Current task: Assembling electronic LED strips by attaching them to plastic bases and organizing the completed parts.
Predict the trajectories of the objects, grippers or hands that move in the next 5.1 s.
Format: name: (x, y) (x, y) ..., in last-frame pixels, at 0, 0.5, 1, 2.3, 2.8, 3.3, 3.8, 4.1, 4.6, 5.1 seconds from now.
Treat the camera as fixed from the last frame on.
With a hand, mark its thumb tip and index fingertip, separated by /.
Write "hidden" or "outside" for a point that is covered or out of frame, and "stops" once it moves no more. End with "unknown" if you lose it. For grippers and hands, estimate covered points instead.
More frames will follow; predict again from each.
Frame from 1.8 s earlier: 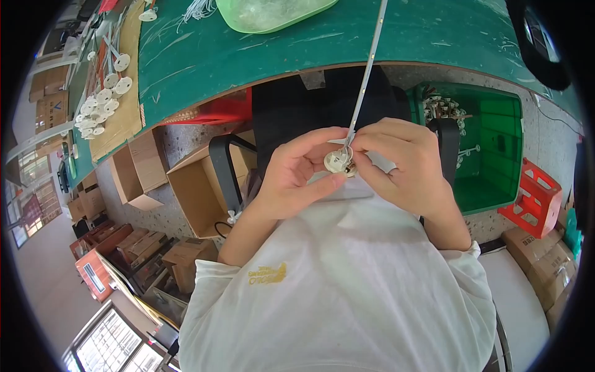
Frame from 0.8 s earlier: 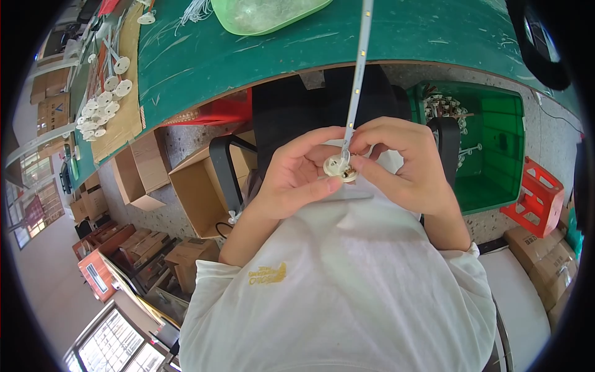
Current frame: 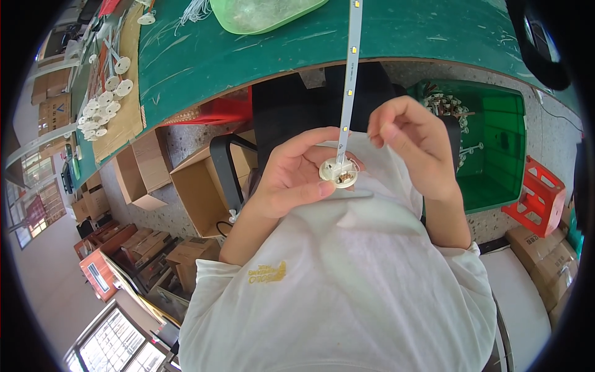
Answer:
LED strip with round white base: (350, 97) (352, 95) (372, 100) (327, 98) (324, 94) (292, 94) (246, 64) (91, 30) outside outside
left hand: (333, 187)/(347, 127) (333, 186)/(348, 128) (353, 191)/(354, 133) (339, 189)/(356, 136) (335, 182)/(352, 129) (335, 186)/(335, 130) (328, 188)/(317, 116) outside outside outside
right hand: (389, 125)/(384, 126) (444, 92)/(445, 80) (374, 163)/(369, 155) (406, 125)/(406, 121) (376, 161)/(380, 142) (358, 167)/(368, 159) (359, 160)/(359, 148) outside outside outside

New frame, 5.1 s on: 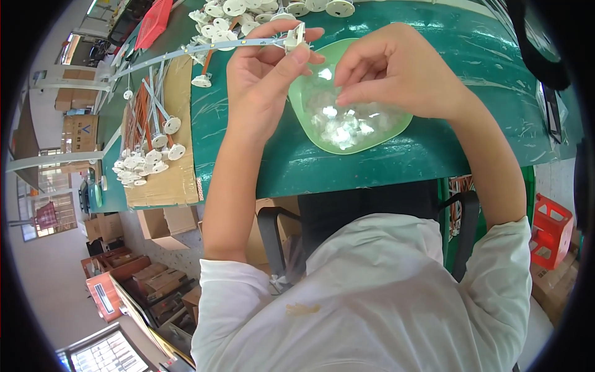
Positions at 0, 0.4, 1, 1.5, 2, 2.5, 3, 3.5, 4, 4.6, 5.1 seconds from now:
LED strip with round white base: (221, 45) (226, 43) (222, 43) (218, 44) (218, 62) (233, 76) (234, 77) (233, 75) (234, 81) (169, 66) (119, 163)
left hand: (307, 52)/(300, 21) (290, 48)/(293, 20) (295, 52)/(297, 24) (288, 56)/(295, 23) (291, 63)/(295, 20) (296, 81)/(293, 25) (309, 94)/(306, 34) (304, 113)/(311, 45) (325, 95)/(306, 34) (306, 82)/(290, 43) (129, 166)/(123, 169)
right hand: (351, 95)/(343, 85) (351, 87)/(337, 85) (356, 111)/(352, 104) (351, 79)/(339, 69) (346, 63)/(338, 60) (336, 71)/(330, 61) (336, 78)/(327, 69) (338, 93)/(326, 87) (342, 71)/(341, 67) (346, 62)/(339, 50) (340, 72)/(338, 66)

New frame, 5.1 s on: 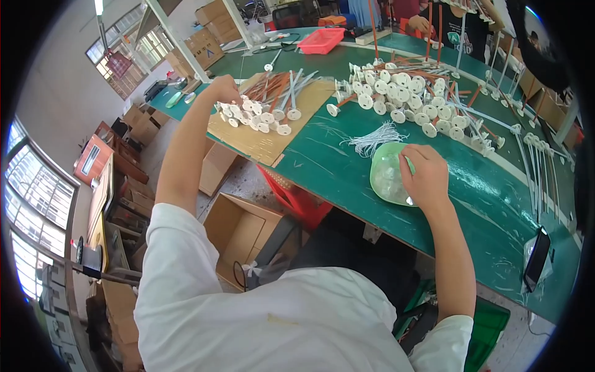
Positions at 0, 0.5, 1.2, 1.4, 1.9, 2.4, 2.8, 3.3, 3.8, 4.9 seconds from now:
LED strip with round white base: hidden hidden hidden (329, 103) (296, 48) (439, 107) (407, 107) (406, 93) (400, 99) (415, 112)
left hand: (243, 105)/(235, 101) (249, 109)/(244, 102) (370, 109)/(358, 103) (341, 111)/(332, 103) (273, 63)/(288, 52) (408, 135)/(428, 136) (401, 152)/(420, 146) (400, 150)/(416, 143) (398, 151)/(416, 141) (396, 166)/(412, 145)
right hand: (407, 159)/(409, 155) (403, 158)/(405, 154) (404, 157)/(409, 157) (403, 153)/(408, 154) (402, 155)/(407, 153) (422, 155)/(430, 144) (415, 159)/(416, 146) (416, 156)/(415, 146) (414, 155)/(419, 143) (411, 157)/(413, 147)

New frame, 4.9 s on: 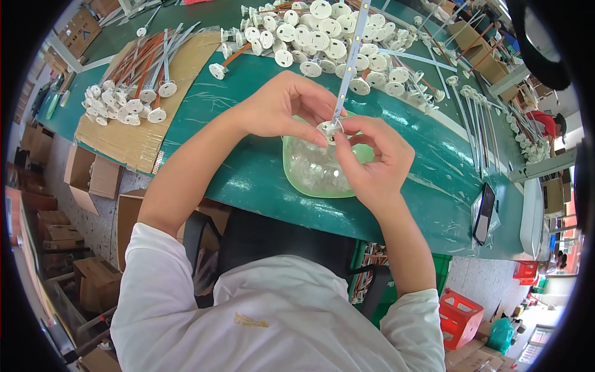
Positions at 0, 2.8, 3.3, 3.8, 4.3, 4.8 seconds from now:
LED strip with round white base: (350, 69) (544, 221) (527, 208) (506, 202) (508, 207) (510, 214)
left hand: (321, 146)/(343, 113) (320, 97)/(316, 109) (314, 96)/(313, 111) (316, 95)/(313, 112) (331, 109)/(326, 116) (318, 129)/(327, 110)
right hand: (344, 133)/(347, 120) (520, 210)/(518, 211) (512, 226)/(512, 229) (502, 226)/(505, 228) (510, 219)/(519, 218) (389, 58)/(389, 49)

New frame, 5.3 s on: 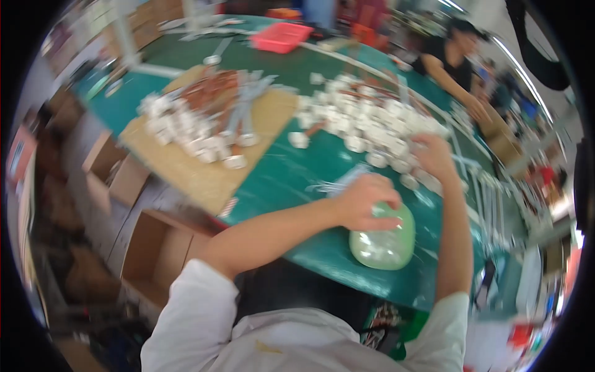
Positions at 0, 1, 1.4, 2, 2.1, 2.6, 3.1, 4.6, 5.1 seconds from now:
orange-backed LED strip with round white base: hidden (456, 235) (463, 231) (460, 187) (446, 137) (427, 152) (422, 154) (434, 162) (472, 196)
left hand: (394, 225)/(394, 208) (389, 208)/(386, 204) (386, 201)/(382, 199) (427, 215)/(438, 200) (435, 206)/(443, 187) (414, 214)/(426, 195) (409, 223)/(429, 198) (409, 212)/(408, 200) (405, 219)/(415, 202)
right hand: (416, 149)/(416, 140) (464, 267)/(466, 262) (455, 275)/(457, 271) (454, 234)/(464, 226) (443, 211)/(456, 204) (416, 218)/(428, 211) (413, 219)/(426, 211) (418, 217)/(427, 207) (412, 214)/(417, 207)

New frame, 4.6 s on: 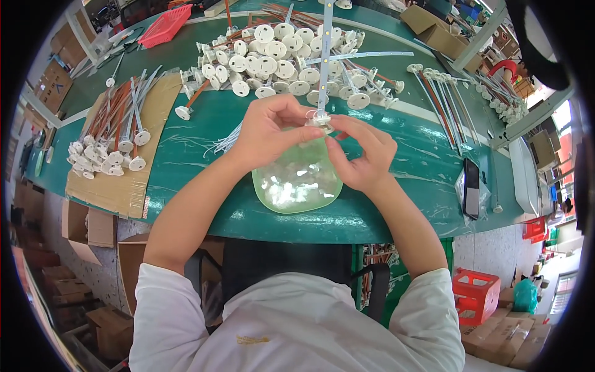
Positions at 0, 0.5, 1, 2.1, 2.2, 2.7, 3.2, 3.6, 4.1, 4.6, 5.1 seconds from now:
orange-backed LED strip with round white base: (324, 65) (401, 88) (429, 145) (323, 58) (323, 55) (291, 39) (282, 48) (269, 52) (266, 58) (266, 72) (273, 99)
left hand: (319, 134)/(313, 121) (323, 143)/(324, 119) (328, 150)/(330, 125) (320, 132)/(331, 108) (318, 132)/(327, 107) (303, 109)/(306, 87) (308, 116)/(311, 87) (311, 111)/(317, 85) (305, 105)/(316, 91) (304, 110)/(315, 87) (311, 122)/(322, 96)
right hand: (334, 136)/(337, 119) (330, 135)/(332, 124) (346, 129)/(342, 120) (339, 133)/(344, 126) (335, 134)/(342, 125) (308, 192)/(301, 181) (307, 177)/(298, 168) (324, 144)/(320, 136) (317, 154)/(306, 142) (325, 148)/(324, 140) (334, 138)/(335, 128)

